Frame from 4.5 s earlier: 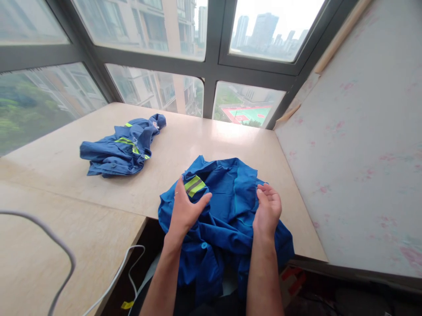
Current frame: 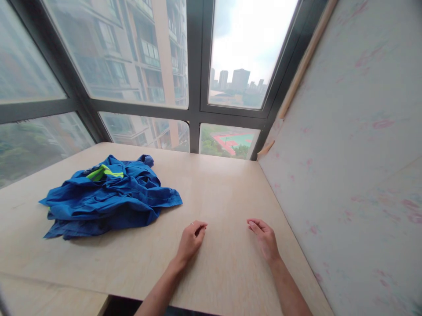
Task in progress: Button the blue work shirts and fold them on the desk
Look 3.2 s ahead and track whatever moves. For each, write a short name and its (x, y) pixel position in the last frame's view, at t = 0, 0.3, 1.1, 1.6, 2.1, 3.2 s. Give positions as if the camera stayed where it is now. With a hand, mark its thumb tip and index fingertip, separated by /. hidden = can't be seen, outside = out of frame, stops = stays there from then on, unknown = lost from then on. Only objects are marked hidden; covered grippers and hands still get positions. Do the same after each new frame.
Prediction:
bright blue work shirt with reflective stripes: (111, 193) (111, 193) (111, 193) (111, 193) (111, 193) (122, 198)
left hand: (203, 229)/(208, 228) (203, 234)/(209, 234) (202, 235)/(209, 234) (201, 234)/(208, 233) (201, 237)/(207, 233) (122, 192)/(115, 184)
right hand: (251, 222)/(249, 221) (251, 223)/(249, 222) (251, 224)/(249, 222) (251, 224)/(249, 223) (249, 227)/(248, 224) (245, 231)/(243, 230)

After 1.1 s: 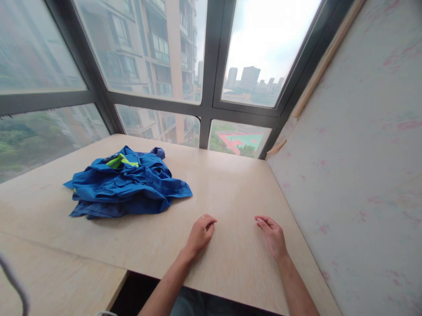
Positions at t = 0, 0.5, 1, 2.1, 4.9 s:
bright blue work shirt with reflective stripes: (127, 182) (127, 182) (127, 182) (137, 185) (248, 236)
left hand: (212, 225)/(218, 225) (211, 224)/(217, 224) (210, 226)/(216, 224) (137, 179)/(131, 172) (279, 259)/(288, 265)
right hand: (259, 218)/(257, 217) (259, 219)/(256, 218) (257, 221)/(255, 219) (253, 225)/(251, 224) unknown

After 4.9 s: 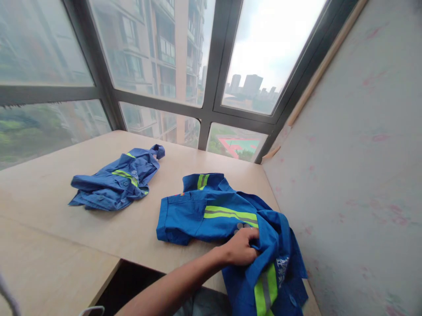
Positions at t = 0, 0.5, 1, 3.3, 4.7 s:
bright blue work shirt with reflective stripes: (237, 230) (217, 233) (198, 236) (196, 223) (213, 196)

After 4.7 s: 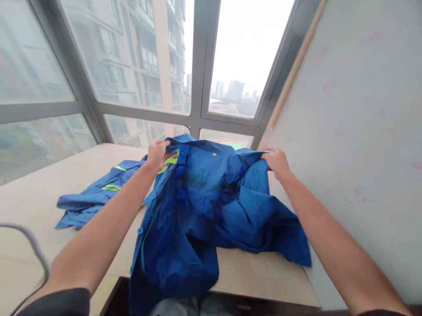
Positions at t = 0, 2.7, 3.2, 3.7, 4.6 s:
bright blue work shirt with reflective stripes: (208, 200) (199, 207) (202, 211) (199, 216) (204, 217)
right hand: (260, 157)/(261, 150) (248, 156)/(245, 153) (249, 171)/(250, 171) (251, 208)/(253, 205) (237, 213)/(237, 207)

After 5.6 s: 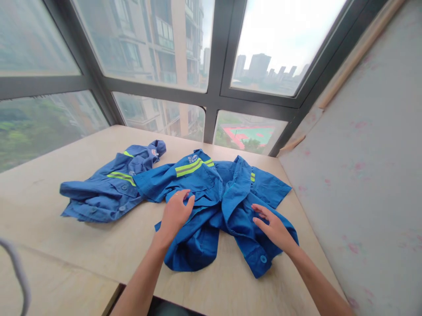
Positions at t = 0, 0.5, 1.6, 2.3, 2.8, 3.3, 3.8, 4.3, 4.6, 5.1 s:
bright blue work shirt with reflective stripes: (218, 206) (218, 206) (229, 199) (224, 217) (219, 209) (218, 192) (214, 217) (214, 223) (214, 228) (218, 224)
left hand: (193, 196)/(190, 191) (174, 240)/(153, 226) (149, 213)/(147, 213) (180, 243)/(152, 222) (169, 207)/(157, 201) (168, 200)/(164, 195) (166, 266)/(164, 260) (163, 226)/(159, 219) (175, 263)/(182, 267) (174, 241)/(157, 230)
right hand: (253, 218)/(250, 205) (266, 245)/(257, 227) unknown

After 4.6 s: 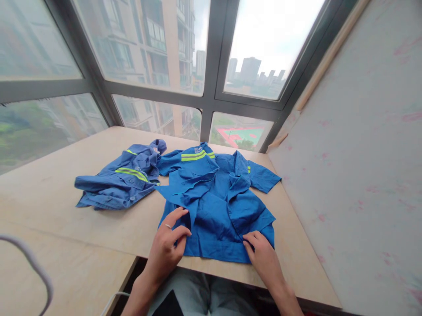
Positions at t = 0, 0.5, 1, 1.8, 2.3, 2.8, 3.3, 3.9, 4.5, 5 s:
bright blue work shirt with reflective stripes: (214, 206) (217, 204) (219, 206) (212, 201) (211, 201) (209, 204) (209, 206) (205, 207) stops
left hand: (184, 233)/(190, 236) (181, 219)/(166, 213) (183, 201)/(184, 195) (181, 239)/(183, 233) (178, 242)/(176, 235) (129, 240)/(128, 242) (143, 228)/(135, 229) (135, 234)/(125, 222) (205, 252)/(201, 227) (202, 210)/(196, 202)
right hand: (248, 240)/(241, 240) (247, 243)/(242, 236) (267, 222)/(262, 226) (235, 223)/(230, 216) (240, 210)/(237, 204) (245, 212)/(246, 205) (244, 213)/(244, 206) (243, 214)/(242, 207) (244, 206)/(248, 198) (250, 178)/(254, 171)

